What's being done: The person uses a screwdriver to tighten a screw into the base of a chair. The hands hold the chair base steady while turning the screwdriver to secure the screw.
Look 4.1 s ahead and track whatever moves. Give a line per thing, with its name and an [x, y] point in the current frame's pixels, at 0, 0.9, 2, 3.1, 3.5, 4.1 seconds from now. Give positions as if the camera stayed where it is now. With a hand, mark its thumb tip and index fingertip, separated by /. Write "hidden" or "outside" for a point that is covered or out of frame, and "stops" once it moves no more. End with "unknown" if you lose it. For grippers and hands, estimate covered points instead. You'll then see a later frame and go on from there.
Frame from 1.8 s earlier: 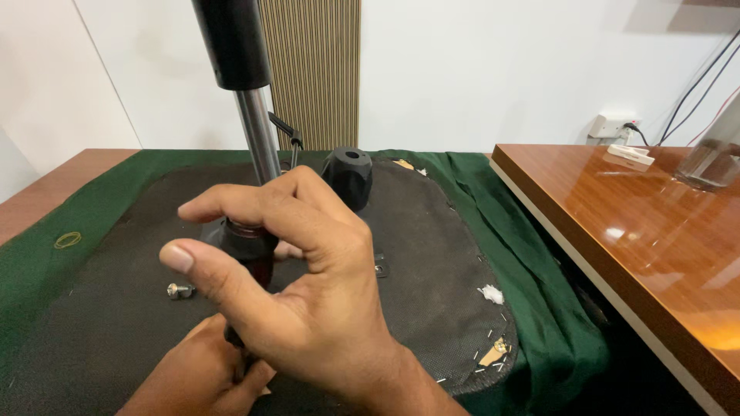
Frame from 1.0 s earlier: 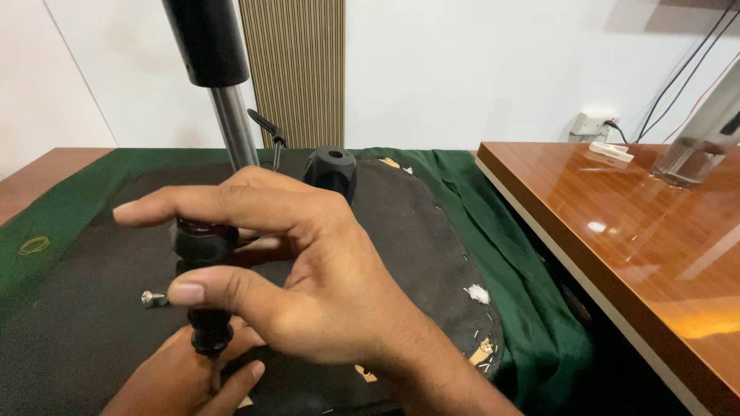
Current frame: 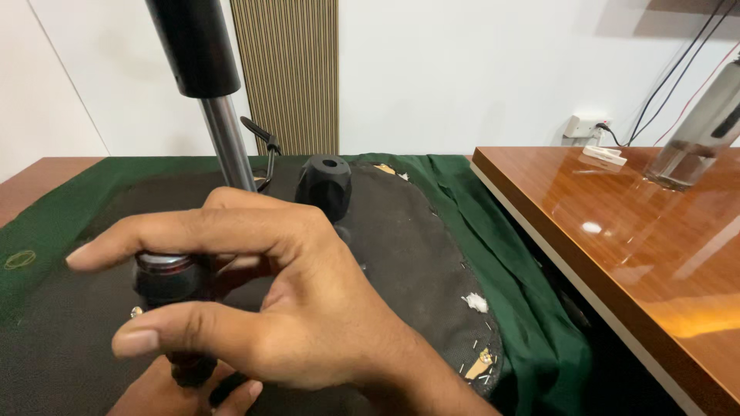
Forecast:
red and black screwdriver: [185, 347] [212, 325] [210, 315] [207, 315] [215, 318] [201, 319]
left hand: [249, 377]/[253, 331] [258, 372]/[261, 345] [256, 369]/[265, 348] [255, 370]/[272, 351] stops
right hand: [152, 350]/[142, 280] [164, 311]/[165, 232] [201, 292]/[185, 204] [208, 282]/[190, 193] [188, 296]/[200, 209] [183, 301]/[168, 202]

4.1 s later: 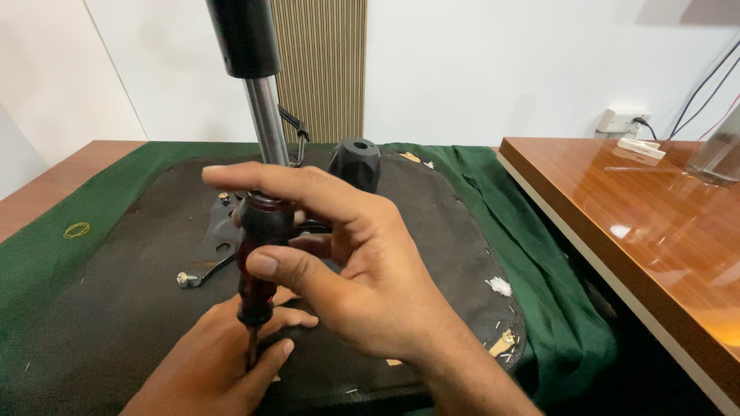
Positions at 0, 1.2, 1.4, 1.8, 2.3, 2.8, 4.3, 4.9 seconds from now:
red and black screwdriver: [258, 284] [264, 282] [250, 286] [262, 294] [273, 290] [284, 324] [450, 300] [473, 333]
small silver screw: [318, 295] [318, 295] [318, 295] [318, 295] [318, 295] hidden hidden [369, 323]
left hand: [290, 346]/[305, 326] [294, 348]/[297, 322] [313, 371]/[307, 314] [301, 355]/[299, 332] [295, 352]/[300, 317] [295, 344]/[307, 317] [346, 300]/[341, 288] [379, 305]/[373, 298]
right hand: [243, 265]/[229, 173] [210, 269]/[231, 188] [239, 264]/[215, 169] [233, 285]/[229, 196] [277, 278]/[254, 175] [254, 307]/[266, 217] [449, 261]/[477, 191] [493, 312]/[524, 230]

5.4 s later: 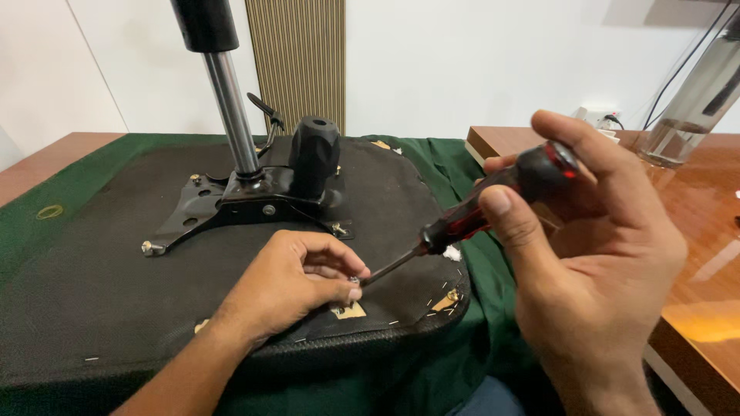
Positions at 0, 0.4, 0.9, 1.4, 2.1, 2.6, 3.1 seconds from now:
red and black screwdriver: [462, 221] [459, 219] [462, 220] [433, 228] [394, 219] [355, 211] [331, 202]
small silver screw: [354, 283] [354, 290] [345, 294] [340, 298] [334, 296] stops
left hand: [354, 289]/[360, 273] [357, 299]/[362, 281] [346, 300]/[354, 282] [356, 317]/[372, 268] [360, 303]/[374, 280] [364, 304]/[371, 280] [367, 293]/[373, 273]
right hand: [487, 189]/[538, 120] [491, 185]/[545, 116] [488, 185]/[544, 114] [454, 206]/[504, 121] [411, 204]/[460, 103] [362, 189]/[391, 83] [334, 178]/[337, 74]

